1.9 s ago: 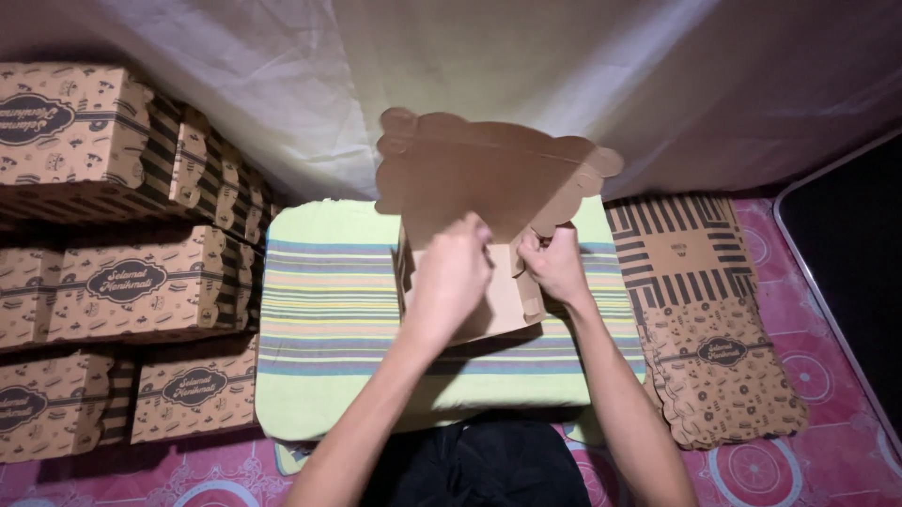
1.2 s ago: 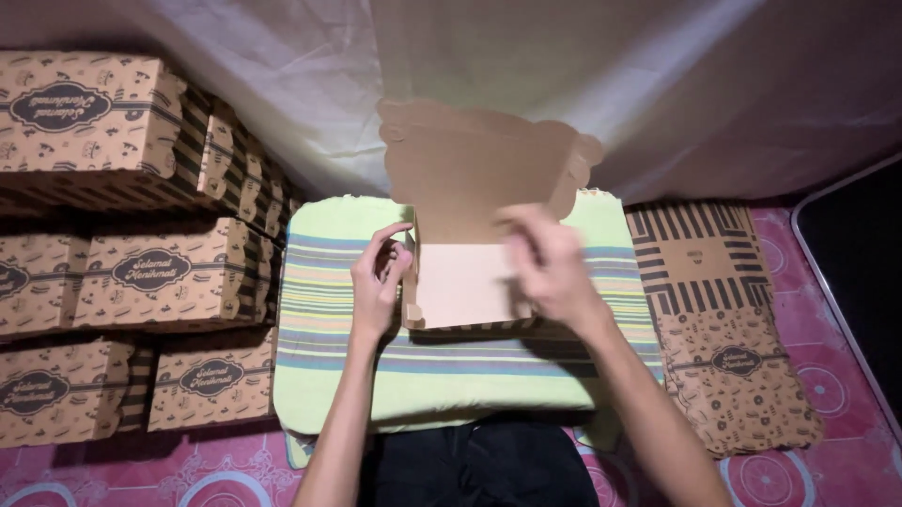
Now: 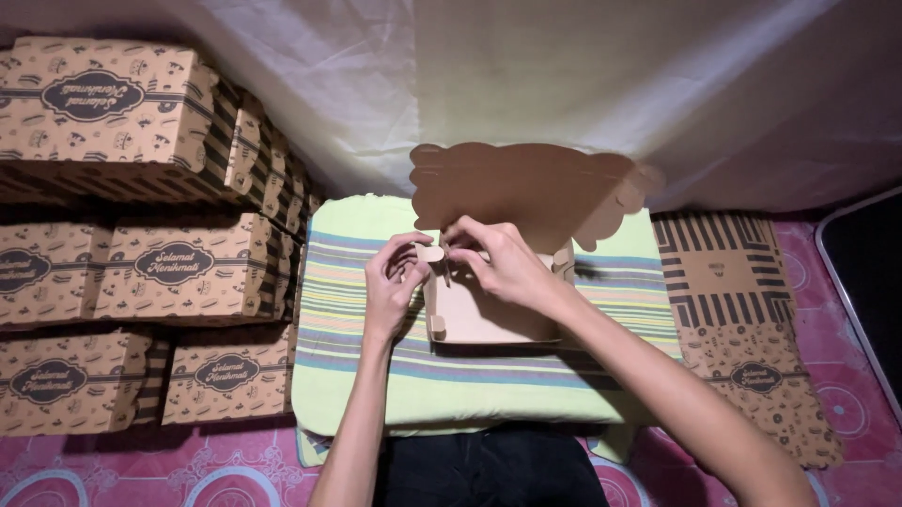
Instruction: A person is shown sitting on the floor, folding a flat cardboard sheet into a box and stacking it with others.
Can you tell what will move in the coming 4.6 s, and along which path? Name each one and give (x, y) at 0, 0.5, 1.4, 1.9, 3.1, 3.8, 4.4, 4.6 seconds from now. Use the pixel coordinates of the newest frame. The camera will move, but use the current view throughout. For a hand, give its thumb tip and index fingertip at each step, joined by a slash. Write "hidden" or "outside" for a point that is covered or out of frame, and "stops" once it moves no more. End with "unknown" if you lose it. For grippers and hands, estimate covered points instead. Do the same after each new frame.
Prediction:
left hand: (429, 258)/(431, 240) (440, 270)/(434, 249) (442, 269)/(436, 253) (443, 270)/(437, 252) (458, 280)/(442, 255) (447, 281)/(440, 232) (448, 278)/(421, 225) (445, 270)/(407, 272)
right hand: (452, 256)/(445, 247) (453, 257)/(456, 263) (453, 259)/(442, 254) (450, 265)/(441, 264) (454, 267)/(453, 281) (450, 268)/(446, 271) stops

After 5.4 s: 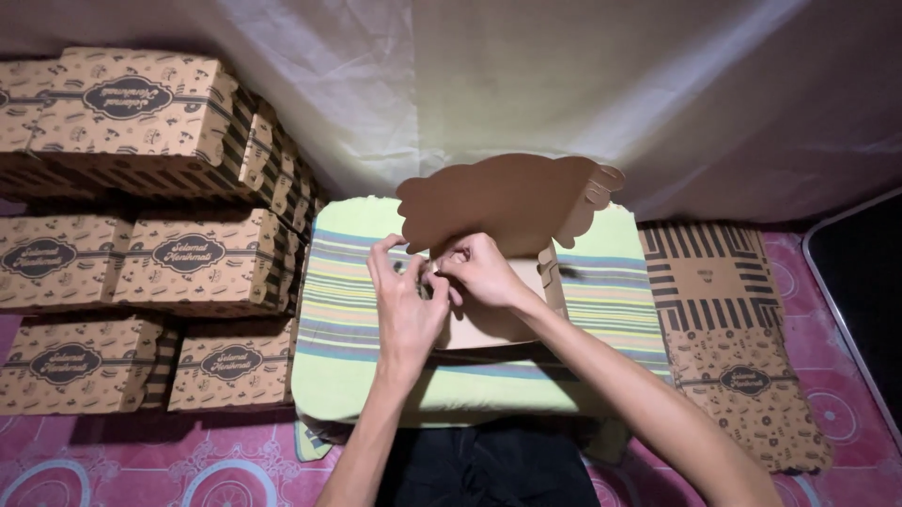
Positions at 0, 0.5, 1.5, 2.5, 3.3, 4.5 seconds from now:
brown cardboard box with striped sides and scalloped lid: (493, 246) (489, 248) (484, 253) (490, 251) (487, 259) (449, 209)
left hand: (435, 278)/(428, 284) (426, 259)/(398, 246) (423, 265)/(395, 220) (427, 263)/(400, 223) (429, 273)/(393, 228) (449, 290)/(437, 299)
right hand: (441, 270)/(437, 277) (437, 256)/(433, 272) (435, 268)/(436, 273) (444, 267)/(441, 284) (557, 298)/(558, 279) (518, 254)/(585, 199)

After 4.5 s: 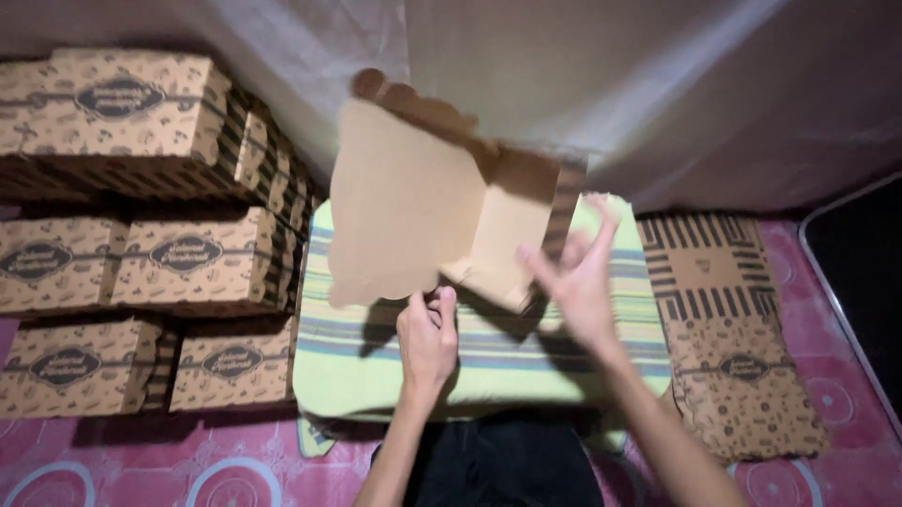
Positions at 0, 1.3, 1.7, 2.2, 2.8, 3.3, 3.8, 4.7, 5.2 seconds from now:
brown cardboard box with striped sides and scalloped lid: (451, 208) (482, 265) (479, 267) (484, 271) (480, 265) (481, 268) (478, 265) (482, 260) (482, 257)
left hand: (451, 290)/(439, 299) (429, 344)/(452, 287) (453, 342)/(454, 292) (458, 343)/(460, 290) (492, 327)/(470, 287) (412, 359)/(419, 340) (430, 361)/(429, 342) (438, 338)/(430, 343) (442, 320)/(449, 323)
right hand: (522, 254)/(591, 198) (524, 336)/(538, 288) (527, 336)/(523, 295) (504, 334)/(503, 302) (478, 340)/(482, 294) (567, 353)/(543, 334) (546, 362)/(534, 339) (540, 360)/(529, 338) (520, 320)/(523, 308)

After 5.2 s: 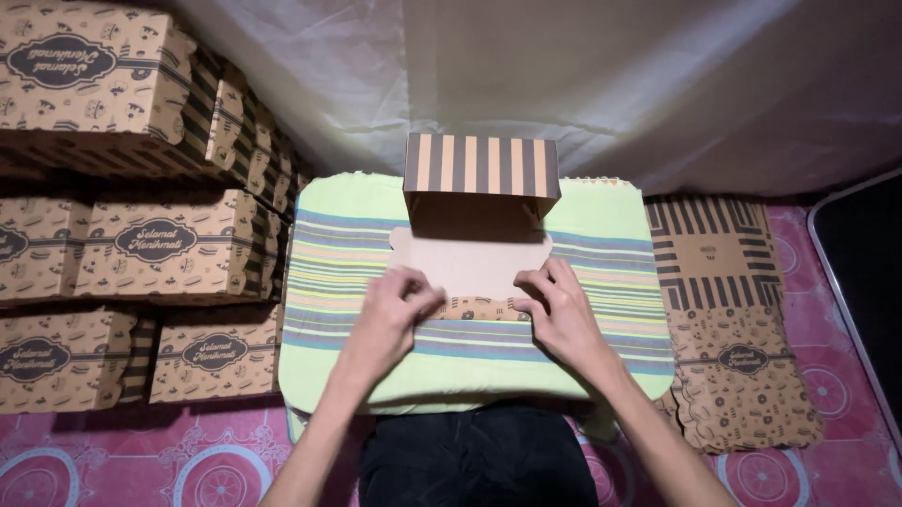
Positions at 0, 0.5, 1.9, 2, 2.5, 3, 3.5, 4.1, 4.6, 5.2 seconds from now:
left hand: (431, 298)/(439, 302) (415, 323)/(417, 300) (394, 309)/(412, 311) (394, 308)/(413, 309) (395, 310)/(412, 310) (394, 310)/(414, 306) (400, 308)/(414, 301) (414, 316)/(413, 296) (405, 316)/(408, 277) (417, 314)/(410, 267)
right hand: (514, 299)/(518, 286) (533, 315)/(527, 288) (556, 310)/(542, 315) (556, 311)/(544, 314) (565, 329)/(548, 326) (569, 342)/(549, 325) (551, 308)/(534, 303) (521, 318)/(520, 294) (451, 317)/(420, 306) (429, 320)/(427, 308)

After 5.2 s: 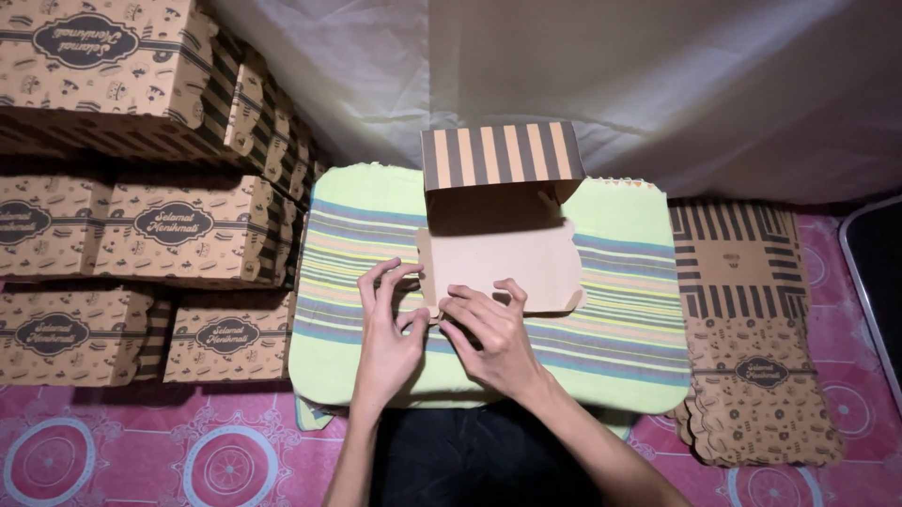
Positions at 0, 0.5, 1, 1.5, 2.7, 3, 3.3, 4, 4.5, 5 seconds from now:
left hand: (427, 313)/(422, 265) (443, 306)/(427, 266) (446, 309)/(423, 269) (447, 308)/(425, 265) (451, 311)/(456, 299) (457, 311)/(456, 300) (459, 305)/(455, 304) (475, 323)/(463, 320) stops
right hand: (439, 320)/(437, 307) (445, 320)/(441, 306) (444, 321)/(440, 308) (441, 320)/(437, 315) (472, 295)/(466, 302) (469, 303)/(464, 315) (471, 310)/(468, 316) (480, 331)/(476, 338) (479, 327)/(477, 334) (484, 328)/(484, 336)

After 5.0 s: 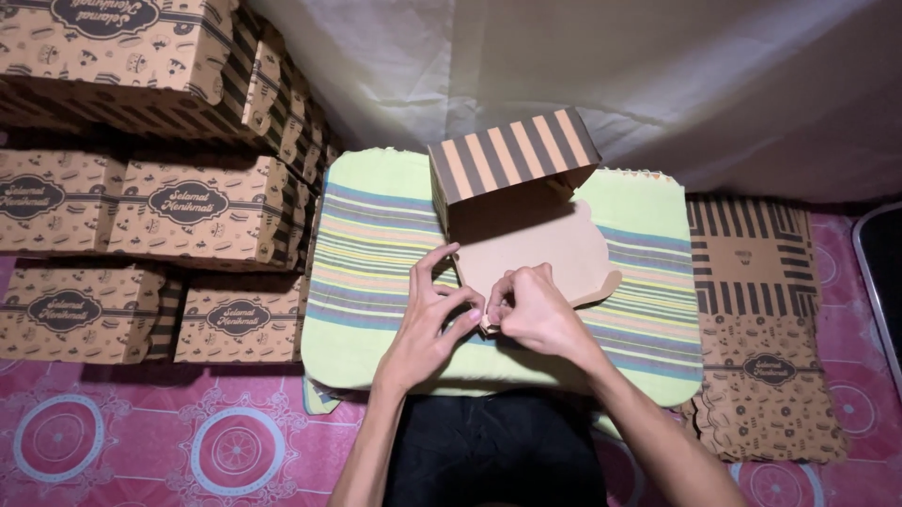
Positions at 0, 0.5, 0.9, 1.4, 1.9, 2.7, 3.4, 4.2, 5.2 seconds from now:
brown cardboard box with striped sides and scalloped lid: (523, 218) (515, 222) (507, 212) (497, 214) (491, 213) stops
left hand: (485, 313)/(479, 315) (480, 307)/(472, 315) (437, 279)/(447, 276) (519, 327)/(544, 317) (534, 323)/(537, 320) (526, 318)/(528, 310) (524, 310)/(526, 301) (511, 313)/(516, 287) (519, 313)/(523, 290)
right hand: (496, 319)/(495, 327) (496, 323)/(496, 329) (589, 294)/(585, 283) (543, 308)/(550, 291) (549, 312)/(576, 269) (544, 314)/(557, 277) (527, 309)/(553, 274) stops

